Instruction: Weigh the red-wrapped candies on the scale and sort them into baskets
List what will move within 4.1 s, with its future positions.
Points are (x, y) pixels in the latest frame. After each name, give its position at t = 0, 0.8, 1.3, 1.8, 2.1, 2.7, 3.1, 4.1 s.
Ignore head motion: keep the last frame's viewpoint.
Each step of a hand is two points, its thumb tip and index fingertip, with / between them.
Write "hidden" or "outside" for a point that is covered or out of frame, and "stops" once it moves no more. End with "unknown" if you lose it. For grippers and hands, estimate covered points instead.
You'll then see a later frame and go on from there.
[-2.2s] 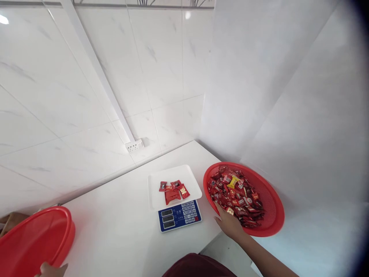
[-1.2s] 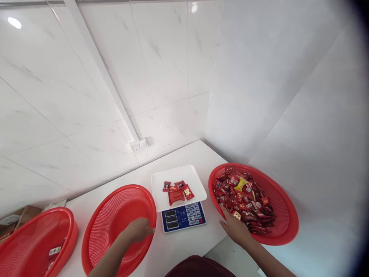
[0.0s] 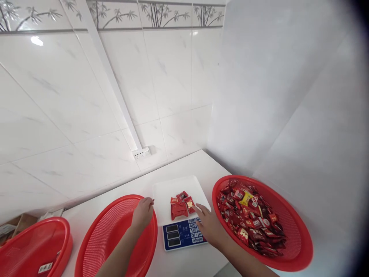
small dark candy: (152, 202) (125, 224) stops
large red candy packet: (179, 210) (169, 214) (152, 222) (142, 229) (136, 233) stops
red candy packet with cream picture: (190, 205) (190, 205) (190, 205) (189, 203) (160, 214) (118, 267) stops
small orange-red candy: (174, 200) (174, 200) (174, 200) (174, 200) (174, 201) (175, 203) (165, 229) (136, 212)
dark red candy: (183, 196) (183, 196) (183, 196) (183, 196) (183, 196) (178, 211) (172, 226) hidden
left hand: (150, 205)/(155, 206) (167, 220)/(166, 204) (147, 211)/(148, 221) unknown
right hand: (199, 220)/(192, 207) (174, 212)/(168, 206) (177, 209)/(175, 207) (192, 206)/(187, 199) (170, 211)/(167, 198) (180, 203)/(175, 201) (168, 230)/(164, 220) (257, 249)/(254, 226)

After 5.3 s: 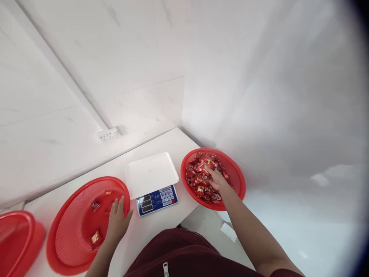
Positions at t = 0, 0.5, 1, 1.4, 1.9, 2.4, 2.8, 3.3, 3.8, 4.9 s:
red candy with gold label: (209, 164) (158, 169) (159, 171) (158, 175) stops
red candy with white label: hidden (162, 166) (162, 167) (167, 166) (166, 179) stops
yellow candy: (209, 166) (209, 166) (209, 166) (209, 166) (209, 166) (209, 163) (206, 171) (163, 169) (149, 171) (149, 171)
small red candy: hidden hidden hidden hidden hidden hidden (206, 176) (168, 170) (154, 181) (154, 181)
left hand: (130, 208)/(122, 198) (125, 226)/(121, 213) (123, 227)/(122, 216) (122, 227)/(122, 215) (120, 227)/(120, 215) (117, 228)/(118, 215) stops
right hand: (204, 167)/(206, 167) (156, 168)/(158, 165) (159, 166)/(158, 166) (166, 165)/(164, 165) (166, 173)/(167, 168) (203, 175)/(204, 165) (205, 177)/(204, 173) (164, 174)/(163, 168) (191, 173)/(190, 166) (204, 179)/(204, 174)

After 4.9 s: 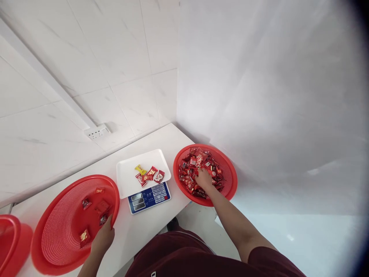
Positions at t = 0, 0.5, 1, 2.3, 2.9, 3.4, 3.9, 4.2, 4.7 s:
small orange-red candy: hidden hidden (166, 167) (131, 178) (131, 178) (127, 179) (123, 180) stops
right hand: (196, 175)/(197, 170) (187, 170)/(186, 173) (168, 166)/(166, 168) (180, 192)/(179, 177) stops

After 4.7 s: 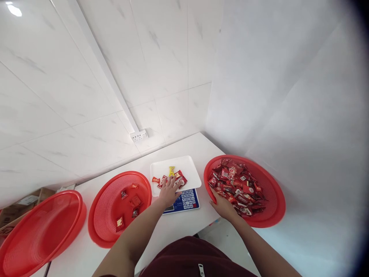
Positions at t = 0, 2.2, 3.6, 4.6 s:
red plastic basket: (40, 233) hidden (119, 202) (119, 202)
small orange-red candy: (156, 180) (156, 180) (154, 182) (132, 181)

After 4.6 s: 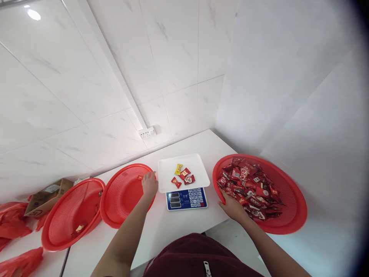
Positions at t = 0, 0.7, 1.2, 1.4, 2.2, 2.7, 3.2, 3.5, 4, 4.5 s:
red candy with gold label: (184, 173) (184, 173) (184, 173) (184, 173) (178, 169) (151, 186) stops
red candy with white label: (189, 179) (189, 179) (189, 179) (189, 179) (189, 179) (189, 179) (169, 175) (165, 179) (159, 185) (152, 193)
yellow candy: (178, 169) (178, 169) (178, 168) (162, 167) (143, 186) stops
left hand: (156, 180)/(158, 172) (154, 180)/(154, 170) (177, 173)/(179, 172) (163, 174)/(164, 172) (176, 173)/(178, 168) (178, 181)/(179, 175) (169, 177)/(169, 174) (154, 194)/(148, 185) (160, 193)/(156, 186) (177, 196)/(176, 187)
right hand: (221, 200)/(220, 188) (220, 200)/(220, 188) (221, 200)/(220, 188) (220, 200)/(220, 188) (221, 201)/(220, 188) (220, 201)/(220, 188) (220, 201)/(219, 188) (219, 198)/(219, 186) (231, 201)/(232, 181) (251, 190)/(247, 186)

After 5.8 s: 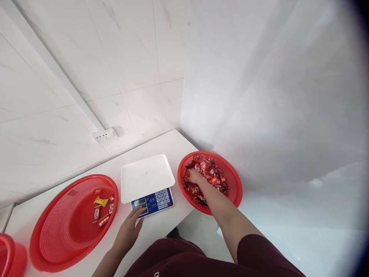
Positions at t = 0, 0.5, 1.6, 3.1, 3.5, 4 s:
square red and white candy: hidden (178, 182) (153, 179) stops
red candy packet with black print: (187, 175) (183, 186) (144, 210) (135, 216) (132, 220) (136, 217)
small red and white candy: hidden hidden hidden hidden (156, 169) (140, 184)
left hand: (142, 218)/(145, 210) (162, 210)/(161, 199) (146, 208)/(146, 207) (137, 212)/(137, 211) (133, 216)/(133, 215) (137, 215)/(137, 213)
right hand: (185, 181)/(186, 172) (183, 178)/(182, 184) (196, 199)/(195, 185) (154, 168)/(153, 169) (157, 164)/(155, 170) (154, 171)/(153, 170)

